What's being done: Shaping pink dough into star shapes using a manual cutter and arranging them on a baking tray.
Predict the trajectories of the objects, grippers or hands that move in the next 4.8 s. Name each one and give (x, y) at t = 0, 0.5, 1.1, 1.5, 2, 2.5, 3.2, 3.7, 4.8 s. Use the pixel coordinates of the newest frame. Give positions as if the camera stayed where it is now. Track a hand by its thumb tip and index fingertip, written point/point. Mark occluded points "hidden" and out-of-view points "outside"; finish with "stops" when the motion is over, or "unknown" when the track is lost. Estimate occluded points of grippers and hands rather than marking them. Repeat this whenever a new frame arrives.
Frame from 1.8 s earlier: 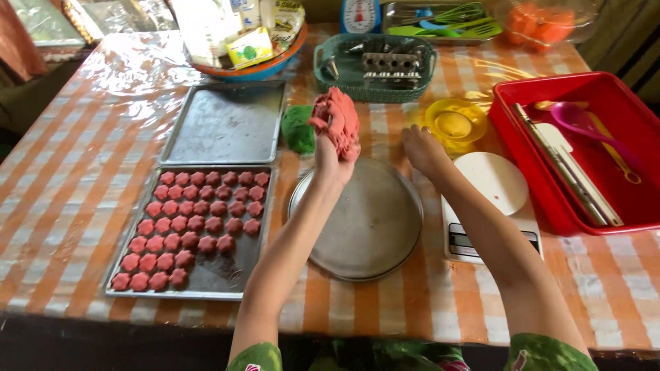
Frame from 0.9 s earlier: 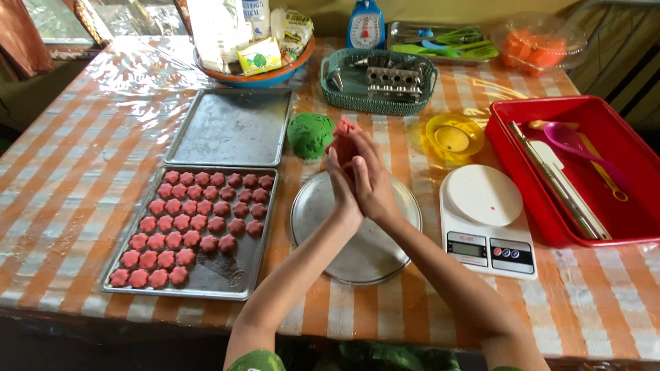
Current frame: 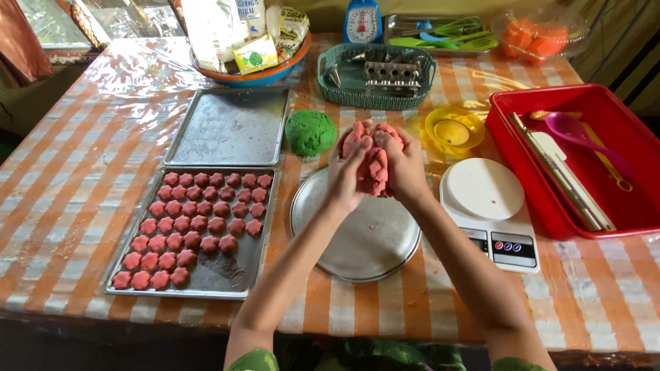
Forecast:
large pink dough lump: (373, 157) (366, 159) (384, 158) (393, 155) (370, 150) (390, 168) (369, 155) (384, 133) (374, 133)
left hand: (371, 134)/(371, 125) (373, 146)/(368, 144) (390, 159)/(387, 157) (380, 196)/(400, 115) (374, 156)/(376, 130) (391, 162)/(395, 154) (364, 129)/(365, 131) (371, 115)/(377, 118) (377, 225)/(393, 220)
right hand: (373, 133)/(375, 147) (391, 133)/(378, 121) (386, 137)/(384, 159) (407, 110)/(369, 128) (373, 136)/(376, 100) (408, 119)/(409, 154) (379, 139)/(381, 97) (516, 98)/(499, 89) (587, 201)/(568, 177)

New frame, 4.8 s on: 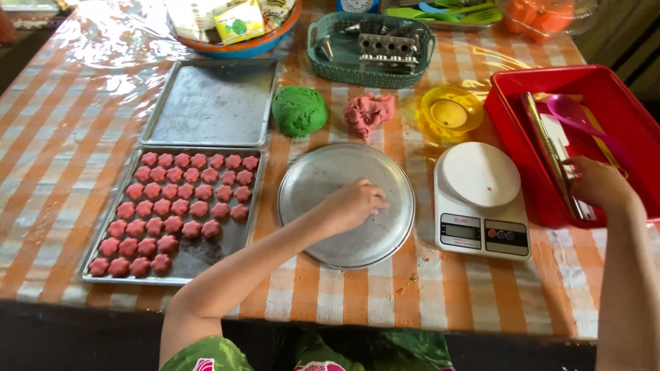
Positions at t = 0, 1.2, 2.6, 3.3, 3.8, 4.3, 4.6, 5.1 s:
large pink dough lump: (368, 113) (381, 110) (380, 99) (379, 103) stops
small pink dough portion: hidden hidden hidden hidden (364, 134) (388, 121) (465, 151) (487, 168)
white spatula: (565, 157) (602, 73) (365, 103) (375, 116) (369, 120) (393, 90) (510, 69) (535, 138)
left hand: (369, 211)/(386, 206) (385, 136)/(362, 100) (353, 115)/(356, 115) (354, 119)/(354, 116) (361, 143)/(357, 144) (393, 137)/(388, 125) (464, 171)/(465, 146) (473, 155)/(482, 134)
right hand: (584, 188)/(567, 163) (604, 129)/(610, 114) (376, 126)/(384, 112) (387, 144)/(388, 140) (376, 133)/(376, 131) (398, 121)/(405, 120) (516, 98)/(517, 103) (560, 157)/(555, 162)

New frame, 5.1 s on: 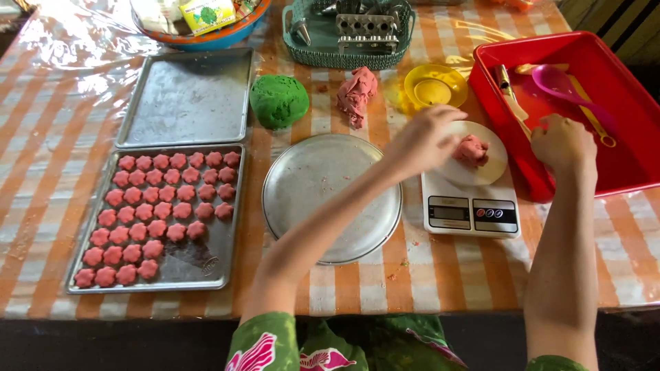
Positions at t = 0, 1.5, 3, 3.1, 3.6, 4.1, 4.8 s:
small pink dough portion: (471, 150) (463, 153) (322, 202) (319, 203) (335, 191) (329, 168) (319, 183)
white spatula: (520, 114) (505, 104) stops
left hand: (457, 138)/(465, 115) (343, 112)/(347, 122) (295, 203)/(304, 183) stops
right hand: (547, 133)/(542, 139) (446, 166)/(451, 137) (327, 234)/(320, 224) (321, 237)/(320, 227) (330, 193)/(320, 172) (322, 158)/(316, 161) (316, 192)/(310, 178)

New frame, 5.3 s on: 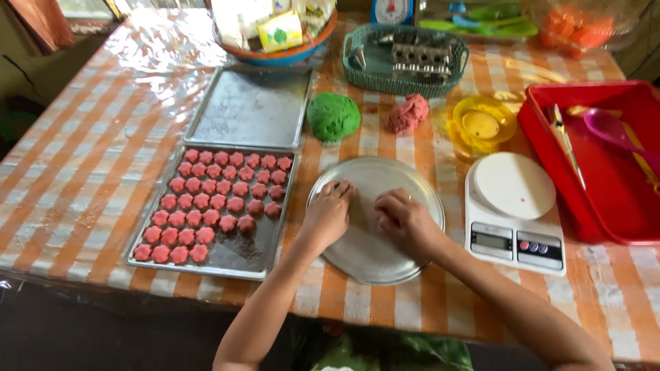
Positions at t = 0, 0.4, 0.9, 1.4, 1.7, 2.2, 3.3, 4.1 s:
small pink dough portion: (383, 217) (372, 202) (380, 188) (367, 179) (389, 191) (385, 184) (407, 179) (398, 181)
left hand: (343, 211)/(352, 190) (346, 204)/(352, 185) (380, 153)/(380, 154) (369, 165)/(379, 179) (383, 166)/(390, 178) (392, 177)/(393, 176) (416, 194)/(411, 172) (415, 202)/(403, 172)
right hand: (380, 219)/(377, 213) (370, 201)/(368, 192) (381, 170)/(374, 157) (370, 188)/(370, 162) (376, 209)/(375, 160) (391, 195)/(380, 158) (412, 176)/(399, 159) (404, 198)/(410, 181)

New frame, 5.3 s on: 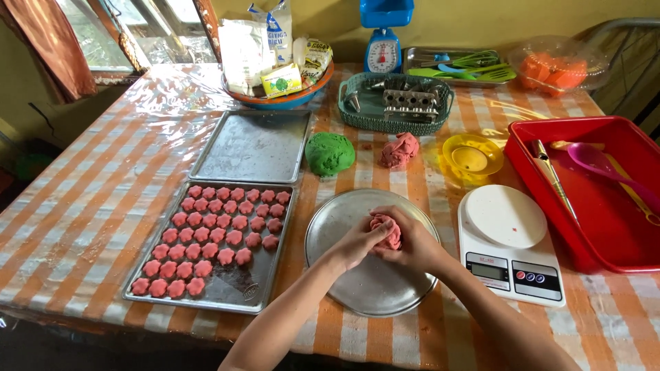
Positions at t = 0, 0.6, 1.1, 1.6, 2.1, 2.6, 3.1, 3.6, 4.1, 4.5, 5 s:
small pink dough portion: (386, 232) (393, 236) (397, 231) (398, 226) (391, 219) (394, 216) (392, 219) (400, 225) (411, 218) (391, 224) (369, 223)
left hand: (399, 219)/(384, 238) (402, 220)/(396, 237) (405, 221)/(408, 239) (402, 218)/(409, 220) (393, 211)/(400, 206) (394, 228)/(401, 205) (388, 214)/(397, 205) (416, 240)/(405, 193) (412, 231)/(402, 197) (397, 217)/(401, 217) (350, 194)/(370, 186)
right hand: (373, 252)/(372, 214) (378, 244)/(377, 222) (381, 237)/(375, 215) (393, 242)/(377, 202) (405, 220)/(380, 206) (393, 225)/(385, 203) (388, 231)/(375, 204) (404, 208)/(383, 209) (425, 194)/(408, 199) (408, 204)/(394, 183) (370, 241)/(371, 202)

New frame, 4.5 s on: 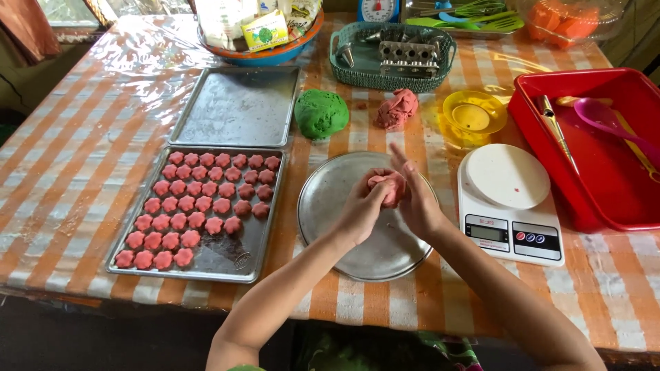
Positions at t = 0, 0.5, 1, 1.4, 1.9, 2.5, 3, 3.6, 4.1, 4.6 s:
small pink dough portion: (388, 189) (365, 189) (385, 210) (393, 179) (379, 173) (376, 175) (392, 194) (382, 189) (374, 190) (362, 212)
left hand: (394, 181)/(398, 181) (344, 157)/(365, 149) (377, 175)/(403, 184) (394, 189)/(389, 167) (377, 164)/(373, 155) (369, 168)/(366, 169) (381, 176)/(383, 185) (372, 185)/(370, 200) (370, 175)/(377, 170) (368, 174)/(378, 196)
right hand: (407, 167)/(392, 145) (365, 207)/(367, 166) (387, 172)/(376, 202) (408, 157)/(386, 177) (381, 196)/(383, 149) (374, 191)/(380, 149) (398, 189)/(395, 198) (394, 168)/(383, 184) (382, 159)/(365, 157) (334, 225)/(342, 185)

